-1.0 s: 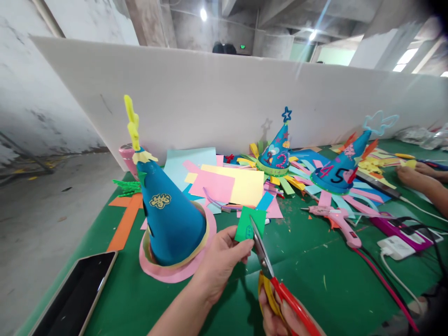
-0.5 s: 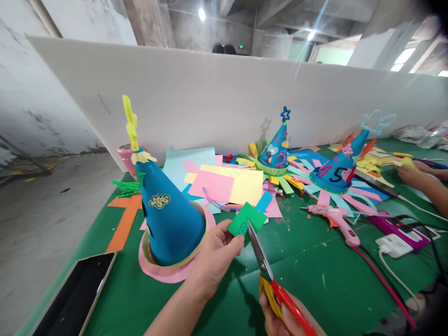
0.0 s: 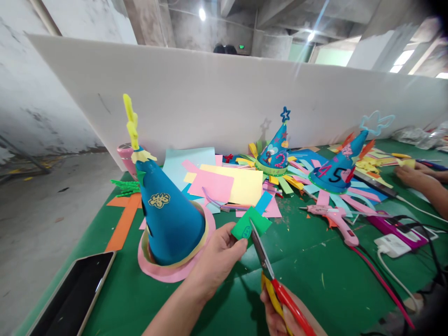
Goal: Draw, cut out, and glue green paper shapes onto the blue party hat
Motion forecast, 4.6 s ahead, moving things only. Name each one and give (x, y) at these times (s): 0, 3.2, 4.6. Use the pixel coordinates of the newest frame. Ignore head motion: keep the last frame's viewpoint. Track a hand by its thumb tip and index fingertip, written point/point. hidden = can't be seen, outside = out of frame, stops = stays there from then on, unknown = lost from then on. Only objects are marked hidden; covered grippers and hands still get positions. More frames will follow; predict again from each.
red and yellow scissors: (269, 273) hidden (256, 267)
green paper piece: (253, 222) (241, 219) (245, 224)
small green paper shape: (246, 232) (232, 225) (238, 231)
left hand: (248, 241)/(247, 244) (236, 226)/(233, 238) (241, 233)/(241, 244)

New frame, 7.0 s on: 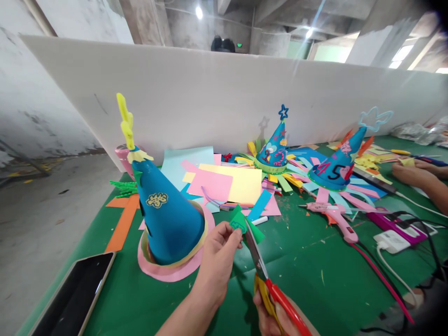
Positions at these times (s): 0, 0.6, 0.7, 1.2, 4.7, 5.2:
small green paper shape: (239, 227) (239, 230) (238, 231) (241, 231) (242, 234) (244, 236)
left hand: (242, 230)/(239, 239) (244, 232)/(241, 241) (244, 233)/(241, 241) (245, 234)/(242, 242) (246, 240)/(237, 249) (246, 242)/(238, 250)
right hand: (275, 299)/(254, 306) (267, 285)/(253, 299) (268, 291)/(254, 301) (272, 299)/(259, 305) unknown

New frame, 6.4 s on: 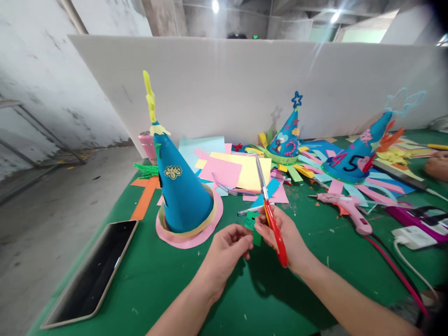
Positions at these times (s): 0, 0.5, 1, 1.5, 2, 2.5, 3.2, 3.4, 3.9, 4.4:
red and yellow scissors: (267, 203) (255, 206) (267, 227) (265, 227) (260, 230) (259, 230) (260, 231) (260, 231) (263, 233) (265, 231)
small green paper shape: (250, 233) (238, 227) (236, 197) (239, 188) (238, 193) (238, 194) (240, 195) stops
left hand: (254, 235)/(253, 238) (242, 226)/(237, 234) (239, 196)/(235, 202) (241, 188)/(236, 193) (241, 192)/(236, 199) (241, 193)/(235, 200) (242, 195)/(239, 201) stops
right hand: (252, 224)/(260, 216) (246, 228)/(252, 219) (272, 253)/(260, 250) (268, 230)/(254, 244) (263, 230)/(254, 246) (258, 232)/(252, 249) (262, 233)/(251, 251) (262, 239)/(251, 252) (261, 253)/(251, 256) (269, 253)/(260, 256)

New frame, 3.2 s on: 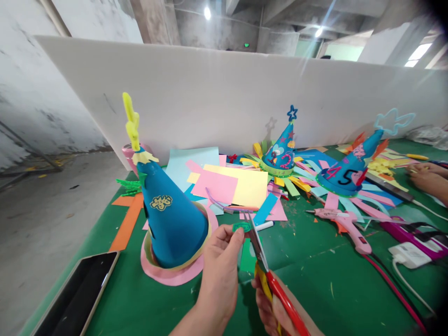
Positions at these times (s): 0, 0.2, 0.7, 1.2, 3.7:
small green paper shape: (242, 227) (242, 227) (242, 228) (244, 229) (249, 235)
left hand: (244, 227)/(240, 234) (243, 229)/(241, 236) (245, 228)/(241, 236) (247, 229)/(243, 235) (251, 231)/(248, 245)
right hand: (267, 269)/(254, 287) (267, 277)/(254, 290) (267, 296)/(254, 293) (277, 300)/(265, 296) unknown

